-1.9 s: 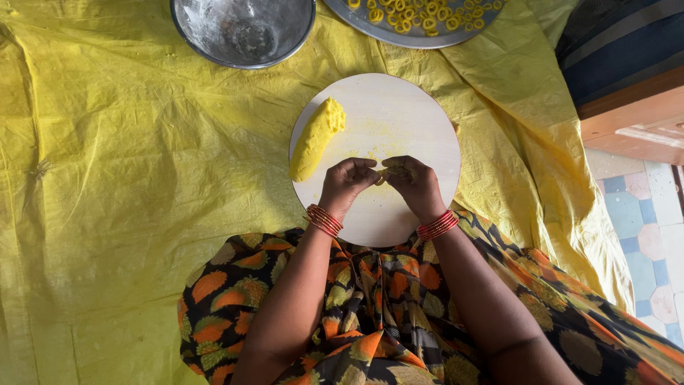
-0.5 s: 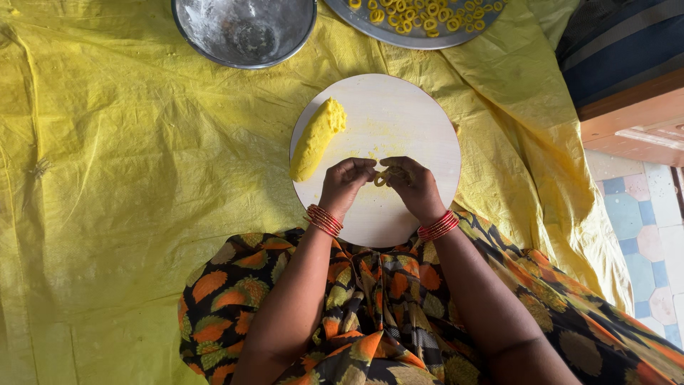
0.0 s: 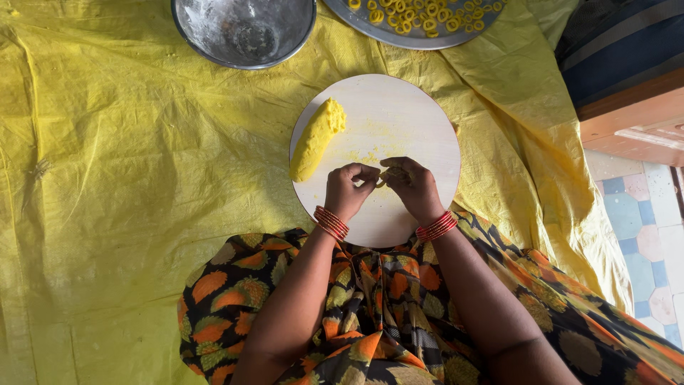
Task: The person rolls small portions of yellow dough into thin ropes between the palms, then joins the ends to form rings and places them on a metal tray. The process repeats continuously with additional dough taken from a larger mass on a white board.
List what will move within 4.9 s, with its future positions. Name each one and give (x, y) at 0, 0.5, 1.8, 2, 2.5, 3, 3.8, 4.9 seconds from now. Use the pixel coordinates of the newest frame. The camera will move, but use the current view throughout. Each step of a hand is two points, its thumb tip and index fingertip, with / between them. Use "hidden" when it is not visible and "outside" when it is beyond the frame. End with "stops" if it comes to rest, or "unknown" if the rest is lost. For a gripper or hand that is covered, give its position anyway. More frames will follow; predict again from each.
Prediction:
left hand: (375, 177)/(377, 172) (375, 177)/(376, 168) (375, 175)/(377, 169) (375, 175)/(378, 171) (380, 174)/(382, 169) (380, 174)/(383, 175) (374, 170)/(381, 172) (388, 183)/(382, 174)
right hand: (385, 178)/(385, 162) (388, 177)/(385, 160) (390, 174)/(388, 161) (391, 173)/(388, 160) (386, 177)/(393, 156) (392, 175)/(392, 155) (393, 177)/(394, 155) (391, 183)/(379, 186)

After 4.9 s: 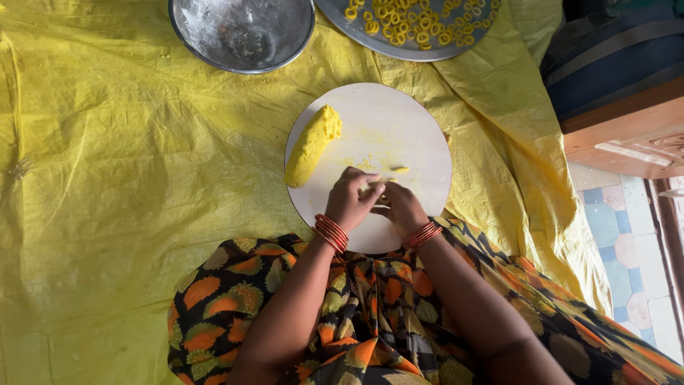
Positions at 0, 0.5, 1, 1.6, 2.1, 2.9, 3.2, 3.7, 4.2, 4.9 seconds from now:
small yellow dough ring: (383, 194) (445, 11) hidden hidden hidden hidden hidden hidden hidden hidden
small yellow dough piece: (400, 169) (400, 169) (400, 169) (400, 169) (402, 185) (402, 184) (405, 166) (375, 189) (336, 217) (331, 200)
left hand: (381, 187)/(375, 178) (364, 180)/(357, 166) (440, 266)/(451, 227) (477, 380)/(540, 345) (461, 366)/(544, 352) (363, 219)/(409, 210) (314, 176)/(340, 159) (293, 175)/(322, 148) (290, 182)/(334, 156) (278, 169)/(320, 132)
right hand: (383, 186)/(372, 189) (472, 6)/outside (431, 157)/(429, 149) (418, 173)/(416, 162) (401, 189)/(399, 179) (401, 181)/(401, 176) (409, 173)/(404, 164) (350, 228)/(335, 194) (335, 226)/(344, 174) (345, 244)/(347, 192)

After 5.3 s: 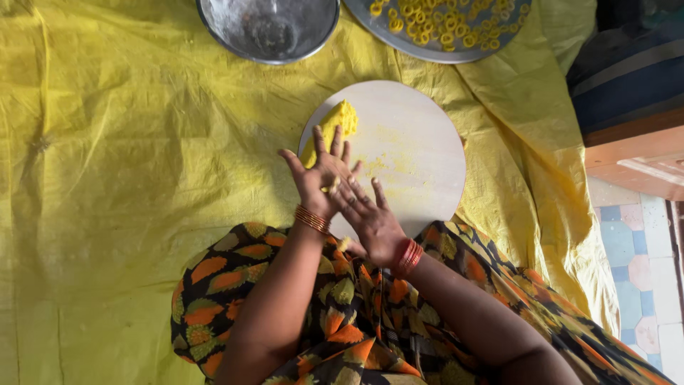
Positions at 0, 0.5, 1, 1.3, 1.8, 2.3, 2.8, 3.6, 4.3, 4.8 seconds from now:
small yellow dough piece: (326, 189) (351, 187) hidden hidden hidden (338, 195) (341, 185) (333, 194) (340, 201) (336, 201)
left hand: (278, 156)/(321, 122) (309, 157)/(346, 129) (310, 157)/(344, 131) (314, 156)/(341, 133) (303, 157)/(345, 132) (285, 156)/(330, 124) (299, 159)/(342, 133) (280, 160)/(321, 126) (296, 157)/(339, 127) (295, 158)/(334, 129)
right hand: (338, 239)/(337, 187) (360, 223)/(363, 170) (353, 215)/(354, 169) (354, 211)/(353, 166) (345, 207)/(351, 160) (403, 196)/(371, 170) (346, 225)/(350, 176) (345, 246)/(351, 194) (348, 252)/(352, 199) (342, 258)/(337, 205)

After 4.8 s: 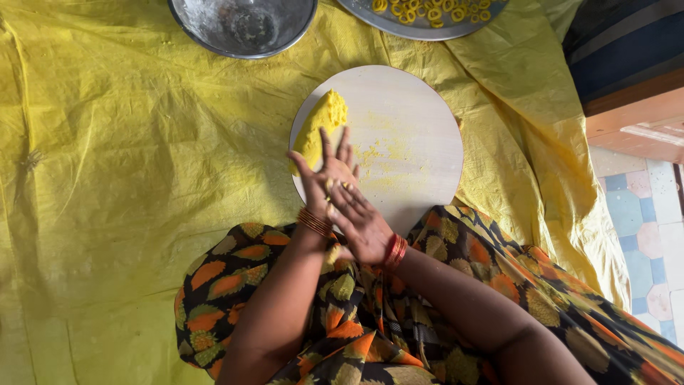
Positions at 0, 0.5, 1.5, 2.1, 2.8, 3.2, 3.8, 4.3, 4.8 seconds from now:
small yellow dough piece: (329, 199) (335, 187) (326, 198) (329, 196) (321, 200) (317, 203) (367, 181) (499, 197) (446, 258)
left hand: (285, 158)/(324, 125) (277, 160)/(314, 124) (274, 156)/(317, 120) (282, 156)/(320, 125) (299, 160)/(332, 131) (276, 160)/(307, 128) (320, 162)/(368, 146) (364, 188)/(366, 189) (401, 244)/(390, 246)
right hand: (337, 256)/(330, 203) (329, 264)/(316, 212) (340, 249)/(340, 192) (337, 248)/(328, 195) (333, 242)/(326, 187) (332, 263)/(319, 204) (368, 179)/(364, 146) (497, 192)/(479, 159) (449, 243)/(422, 195)

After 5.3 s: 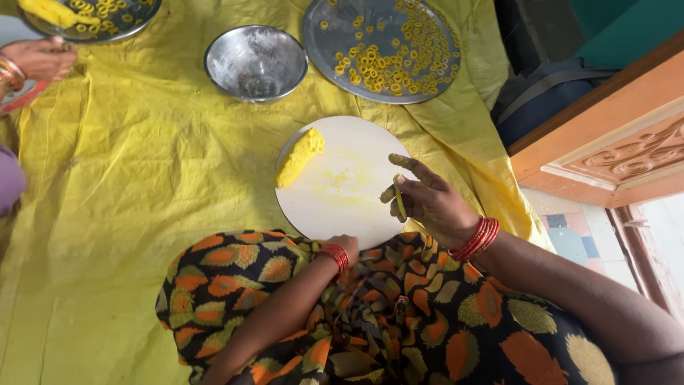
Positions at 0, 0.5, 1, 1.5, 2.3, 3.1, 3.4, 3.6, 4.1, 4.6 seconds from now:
small yellow dough piece: (400, 199) (409, 189) (407, 187) (391, 194) (396, 248) (369, 200) (371, 202) (378, 205) (387, 212) (390, 204)
left hand: (359, 254)/(351, 252) (363, 274)/(364, 258) (378, 284)/(352, 284) (386, 283)/(374, 273) (389, 230)/(397, 212) (354, 202)/(351, 178) (353, 206)/(346, 175) (355, 208)/(353, 186) (368, 217)/(367, 194) (367, 221)/(363, 205)
right hand: (399, 179)/(388, 160) (422, 175)/(418, 155) (425, 172)/(417, 149) (408, 198)/(405, 156) (399, 256)/(395, 171) (383, 238)/(385, 195) (392, 224)/(394, 206) (397, 221)/(399, 203) (410, 224)/(406, 202) (420, 208)/(414, 190)

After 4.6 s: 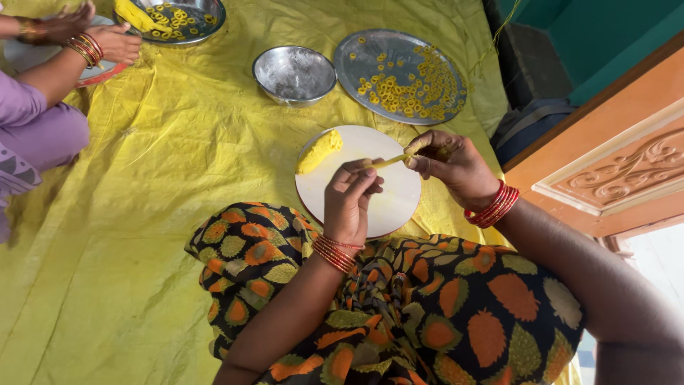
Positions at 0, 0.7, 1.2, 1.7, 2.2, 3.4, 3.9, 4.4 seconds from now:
small yellow dough piece: (389, 161) (399, 171) (399, 165) (402, 177) (403, 177) (397, 180) stops
left hand: (371, 173)/(368, 163) (380, 172)/(380, 163) (387, 168)/(391, 157) (394, 173)/(399, 166) (395, 180)/(398, 170) (387, 176)/(383, 171) (397, 186)/(391, 175) (390, 179)/(392, 174)
right hand: (412, 164)/(408, 152) (416, 164)/(415, 149) (412, 165)/(406, 153) (409, 179)/(410, 150) (407, 181)/(404, 143) stops

